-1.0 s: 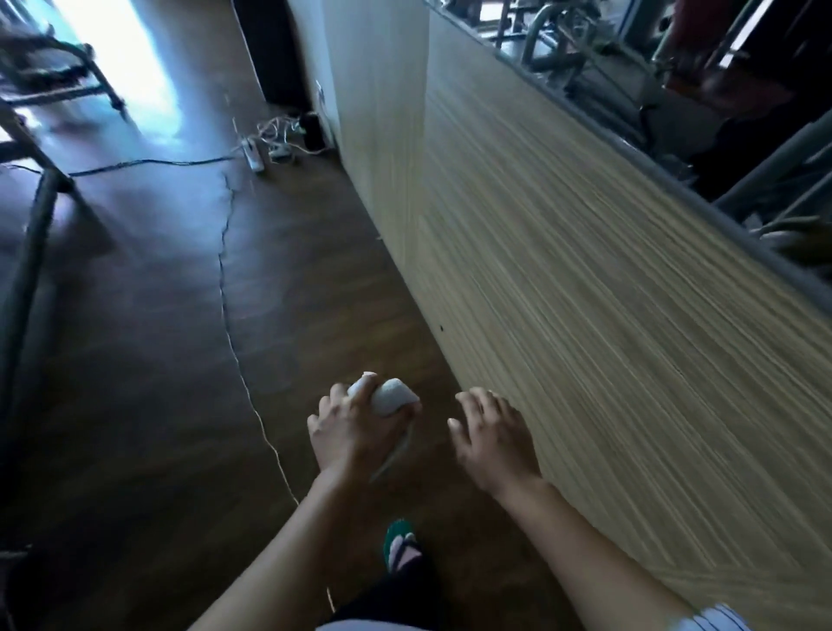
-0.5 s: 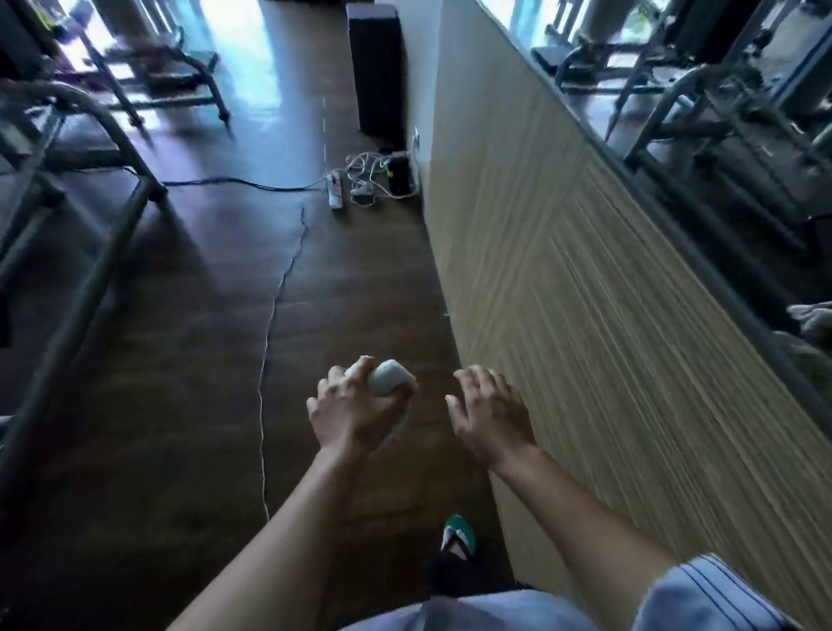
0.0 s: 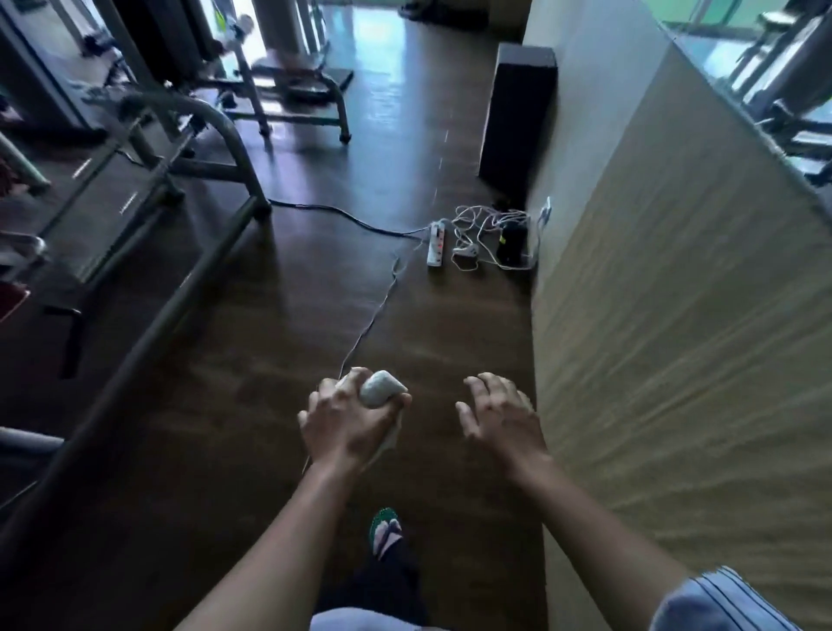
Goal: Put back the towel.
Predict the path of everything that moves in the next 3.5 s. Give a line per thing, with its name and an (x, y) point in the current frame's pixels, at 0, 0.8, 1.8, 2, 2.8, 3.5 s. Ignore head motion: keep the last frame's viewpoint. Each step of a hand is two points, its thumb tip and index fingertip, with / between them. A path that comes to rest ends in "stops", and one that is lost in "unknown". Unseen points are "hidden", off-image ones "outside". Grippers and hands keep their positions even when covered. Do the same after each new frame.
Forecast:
small white towel: (380, 393) (353, 104) (358, 10) outside outside (514, 28)
left hand: (407, 395)/(372, 374) (367, 97)/(348, 100) (366, 7)/(357, 9) outside outside (522, 28)/(513, 31)
right hand: (461, 411)/(471, 401) (394, 122)/(400, 121) (380, 27)/(387, 32) (393, 10)/(400, 12) outside/(478, 2) (529, 34)/(533, 41)

